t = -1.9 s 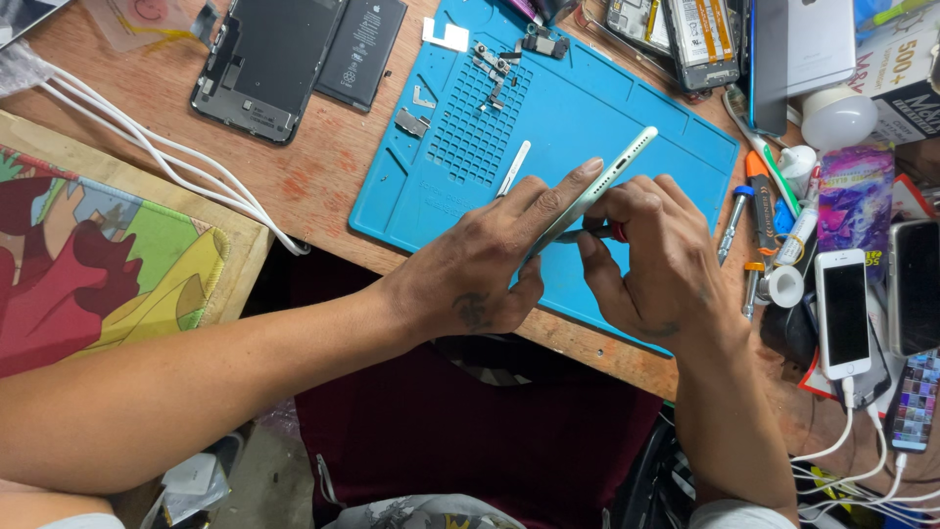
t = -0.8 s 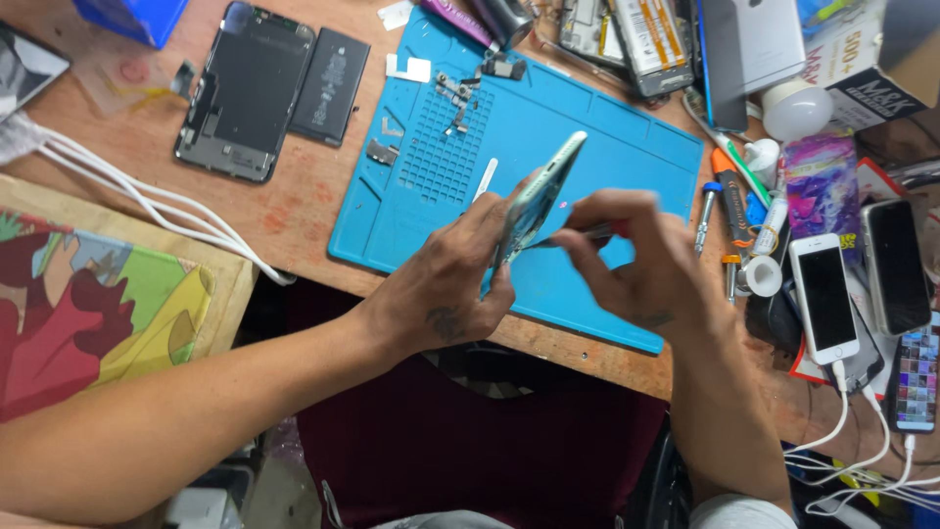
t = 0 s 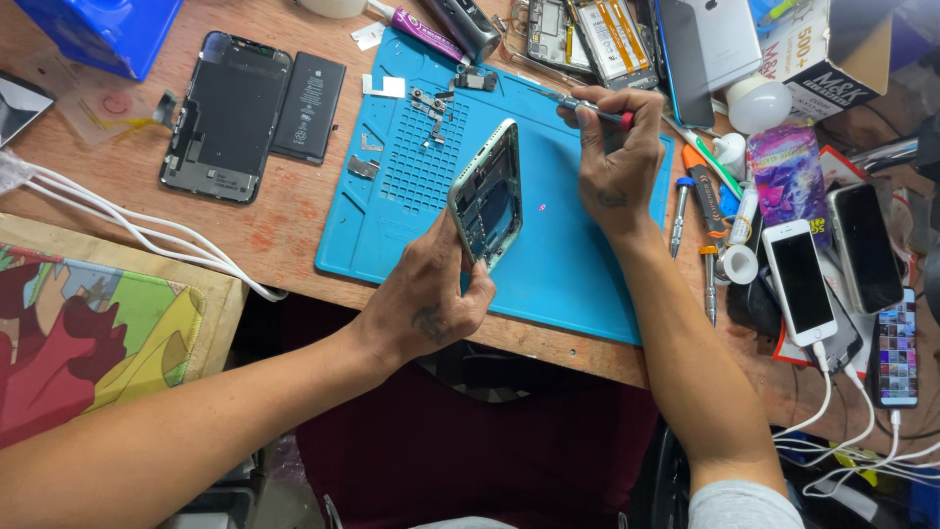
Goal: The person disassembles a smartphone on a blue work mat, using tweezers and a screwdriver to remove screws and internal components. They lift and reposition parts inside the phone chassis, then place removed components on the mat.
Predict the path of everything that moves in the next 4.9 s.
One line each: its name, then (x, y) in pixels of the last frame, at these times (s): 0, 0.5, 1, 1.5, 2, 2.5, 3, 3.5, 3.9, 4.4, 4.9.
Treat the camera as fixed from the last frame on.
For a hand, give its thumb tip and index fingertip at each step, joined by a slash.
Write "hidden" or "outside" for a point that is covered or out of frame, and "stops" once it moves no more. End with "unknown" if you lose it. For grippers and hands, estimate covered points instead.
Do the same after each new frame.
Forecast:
light green phone chassis: (488, 197) (488, 197) (488, 198) (491, 203) (498, 199) (504, 203) (507, 203) (509, 204) (509, 204) (511, 204) (516, 209)
red-capped precision screwdriver: (590, 109) (584, 107) (628, 118) (655, 177) (592, 233) (580, 232) stops
left hand: (476, 270)/(480, 184) (477, 270)/(480, 181) (477, 273)/(477, 171) (483, 268)/(451, 179) (486, 270)/(459, 179) (488, 273)/(486, 172) (485, 278)/(495, 175) (484, 278)/(499, 177) (483, 278)/(498, 175) (482, 275)/(498, 174) (487, 279)/(510, 179)
right hand: (581, 109)/(605, 106) (579, 109)/(596, 104) (643, 110)/(663, 103) (668, 179)/(701, 160) (585, 236)/(623, 209) (573, 239)/(606, 211) stops

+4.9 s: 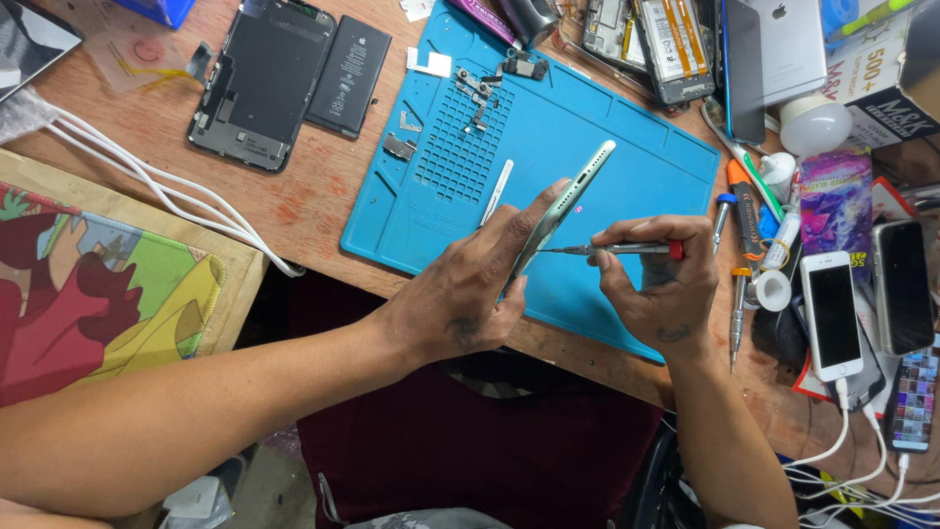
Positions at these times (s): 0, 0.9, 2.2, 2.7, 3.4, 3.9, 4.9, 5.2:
light green phone chassis: (557, 215) (556, 212) (556, 213) (557, 212) (554, 213) (521, 217) (572, 241) (583, 238)
red-capped precision screwdriver: (611, 250) (586, 237) (576, 243) (577, 240) (621, 241) (669, 244) (713, 224) (713, 224)
left hand: (514, 283)/(558, 184) (509, 278)/(549, 180) (509, 281)/(554, 181) (508, 280)/(554, 180) (510, 280)/(552, 180) (520, 239)/(519, 252) (533, 267)/(550, 210) (546, 316)/(564, 244)
right hand: (602, 253)/(643, 229) (562, 248)/(594, 211) (549, 239)/(575, 220) (561, 242)/(583, 221) (607, 231)/(645, 206) (641, 225)/(676, 176) (628, 270)/(585, 181) (636, 253)/(595, 168)

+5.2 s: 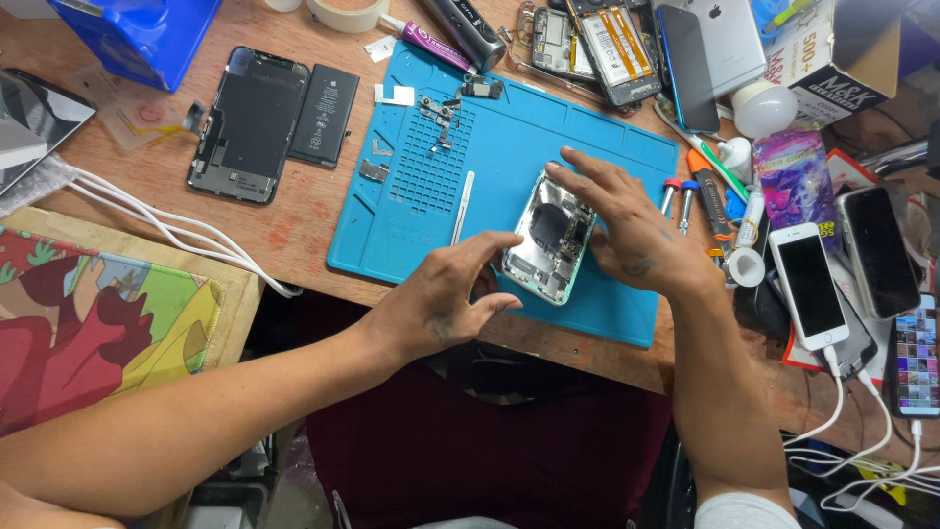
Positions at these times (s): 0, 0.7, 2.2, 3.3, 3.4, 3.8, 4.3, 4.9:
left hand: (518, 304)/(524, 237) (511, 304)/(506, 293) outside (520, 359)/(504, 354) (519, 358)/(503, 353) (519, 355)/(504, 352) (518, 351)/(500, 352) (496, 318)/(501, 311)
right hand: (602, 241)/(547, 168) (599, 217)/(565, 145) (593, 204)/(562, 156) (592, 206)/(562, 157) (593, 206)/(562, 156) (593, 205)/(563, 155) (594, 203)/(565, 154) (588, 186)/(582, 153)

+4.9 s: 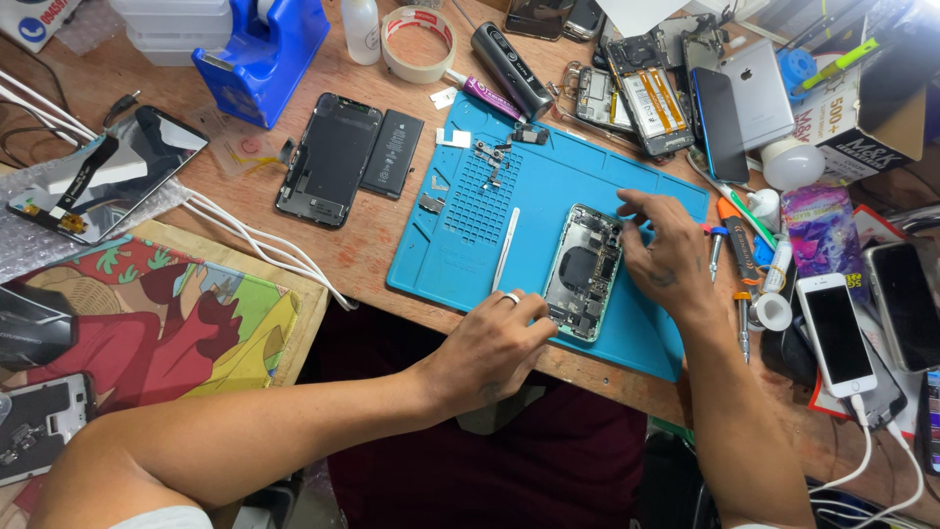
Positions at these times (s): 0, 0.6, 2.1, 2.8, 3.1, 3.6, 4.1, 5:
right hand: (627, 225)/(621, 194) (612, 226)/(608, 201) (607, 229)/(605, 206) (606, 230)/(604, 205) (606, 228)/(606, 203) (604, 209)/(610, 186) (545, 170)/(550, 143) (508, 157)/(507, 145)

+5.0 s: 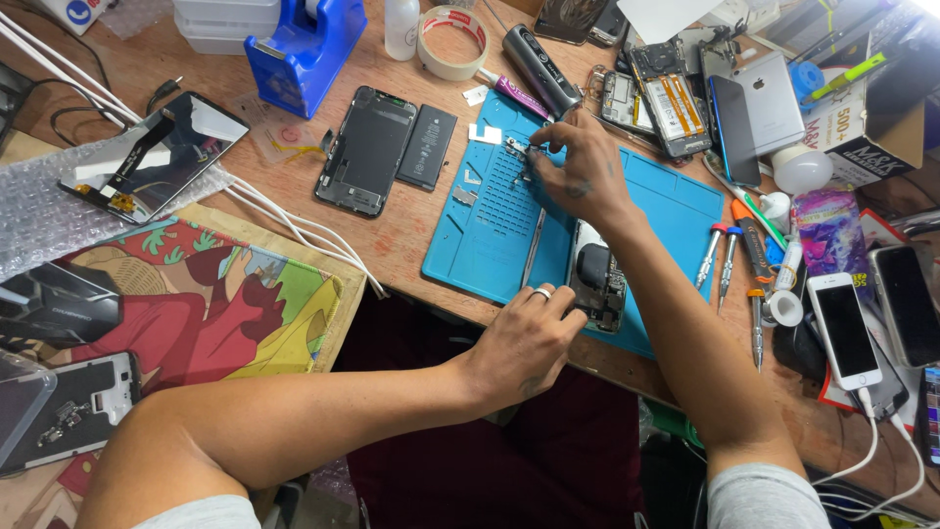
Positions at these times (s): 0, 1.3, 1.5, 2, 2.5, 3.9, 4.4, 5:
small flex cable with metal brackets: (519, 156) (518, 159) (518, 159) (559, 154) (631, 210) (642, 209) (652, 206) (659, 206)
left hand: (553, 340)/(566, 329) (551, 343)/(565, 333) (552, 343)/(565, 332) (550, 340)/(565, 328) (557, 342)/(569, 325) (568, 343)/(573, 326) (566, 344)/(572, 327) (569, 344)/(585, 315)
right hand: (537, 155)/(537, 143) (526, 159)/(534, 148) (520, 162)/(529, 150) (563, 154)/(569, 145) (631, 213)/(631, 203) (617, 225)/(616, 213) (616, 221)/(619, 215) (605, 236)/(636, 216)

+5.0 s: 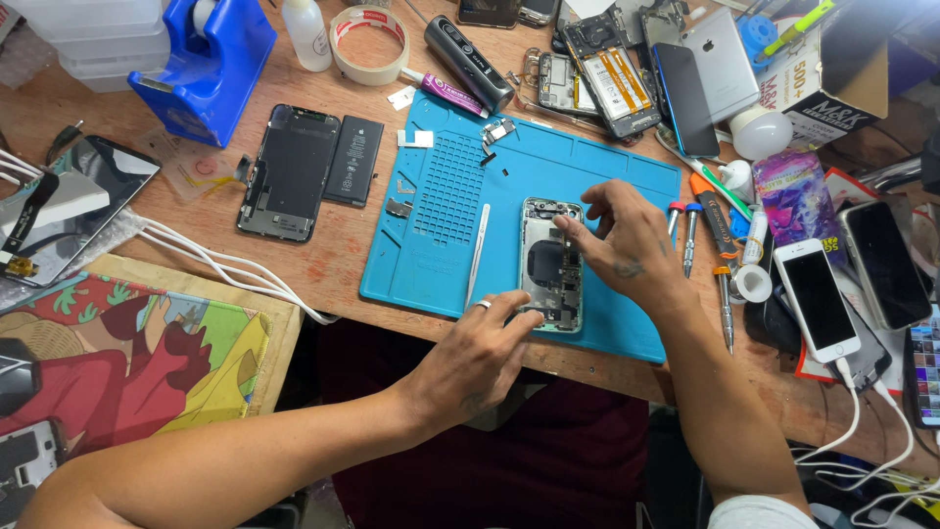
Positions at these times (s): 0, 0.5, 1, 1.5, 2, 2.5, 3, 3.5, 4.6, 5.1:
light green phone chassis: (551, 264) (564, 267) (566, 286) stops
small flex cable with metal brackets: (546, 212) (546, 212) (546, 212) (531, 238) (532, 237) (527, 237) (523, 234) (521, 232) (516, 228) (515, 228)
left hand: (524, 347)/(537, 315) (536, 391)/(561, 353) (521, 347)/(535, 330) (522, 352)/(533, 334) stops
right hand: (553, 227)/(587, 201) (531, 280)/(582, 183) (545, 303)/(556, 211) (547, 256)/(556, 240) (548, 251)/(555, 242) (553, 254)/(558, 248) (550, 250)/(553, 243) stops

